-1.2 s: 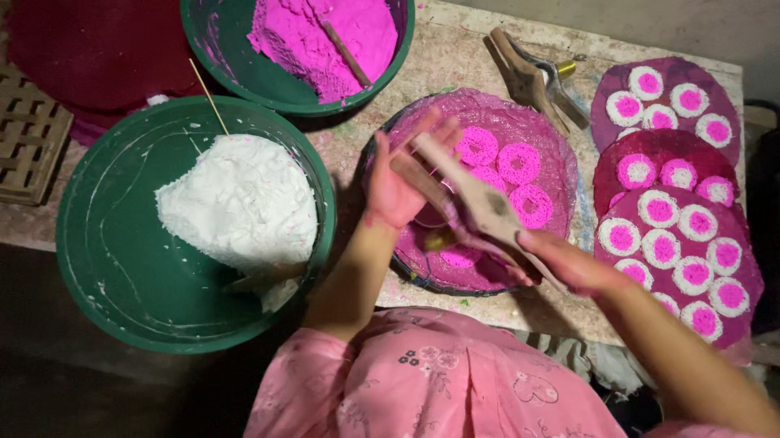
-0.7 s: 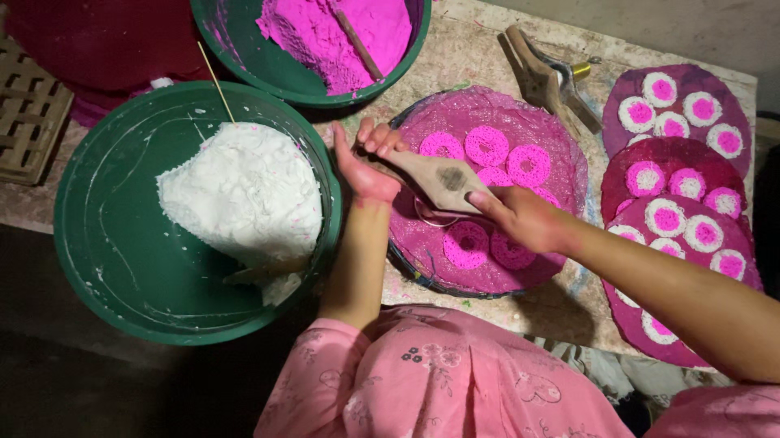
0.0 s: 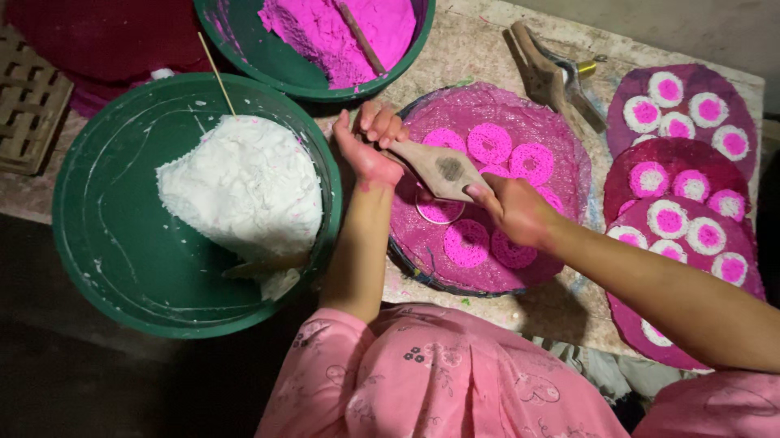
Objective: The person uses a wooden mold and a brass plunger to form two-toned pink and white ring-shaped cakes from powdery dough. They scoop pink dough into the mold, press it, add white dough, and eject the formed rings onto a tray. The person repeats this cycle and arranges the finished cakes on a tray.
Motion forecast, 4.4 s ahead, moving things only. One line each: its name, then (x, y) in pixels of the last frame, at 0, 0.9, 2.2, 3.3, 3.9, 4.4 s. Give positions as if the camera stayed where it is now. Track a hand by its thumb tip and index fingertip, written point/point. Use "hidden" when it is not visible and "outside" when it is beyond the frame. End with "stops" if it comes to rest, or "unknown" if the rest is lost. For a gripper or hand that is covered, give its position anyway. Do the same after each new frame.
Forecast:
wooden press with brass nozzle (pink dough): (444, 173) (649, 183) (464, 39) stops
wooden press with brass nozzle (white dough): (552, 78) (552, 78) (549, 68) (503, 219) (495, 201) (464, 176)
thin metal ring mold: (440, 201) (448, 197) hidden (359, 262) stops
left hand: (345, 111)/(365, 130) (464, 220)/(432, 166) (379, 259)/(357, 224) (426, 133)/(444, 154) (427, 113)/(442, 135) (380, 96)/(399, 119)
right hand: (471, 189)/(477, 189) (668, 235)/(610, 235) (544, 78)/(596, 45) (544, 246)/(541, 261) (537, 225)/(515, 228) (496, 192)/(492, 195)

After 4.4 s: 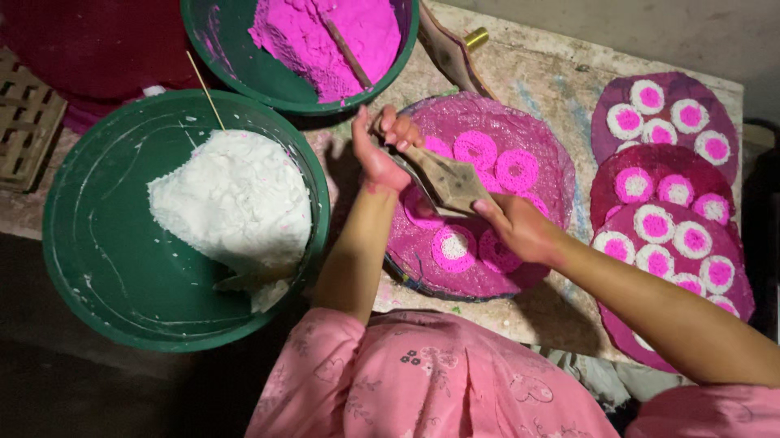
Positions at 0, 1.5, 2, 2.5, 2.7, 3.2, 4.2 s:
wooden press with brass nozzle (white dough): (448, 185) (501, 155) (522, 173) (513, 171) (426, 314) (269, 417) (161, 237)
left hand: (364, 109)/(383, 131) (443, 74)/(447, 97) (467, 90)/(467, 113) (474, 216)/(492, 164) (439, 307)/(439, 286) (293, 407)/(332, 345) (217, 268)/(214, 245)
right hand: (479, 200)/(477, 203) (533, 177)/(526, 195) (541, 193)/(540, 197) (546, 235)/(550, 197) (501, 335)/(524, 244) (376, 408)/(391, 365) (244, 228)/(216, 205)

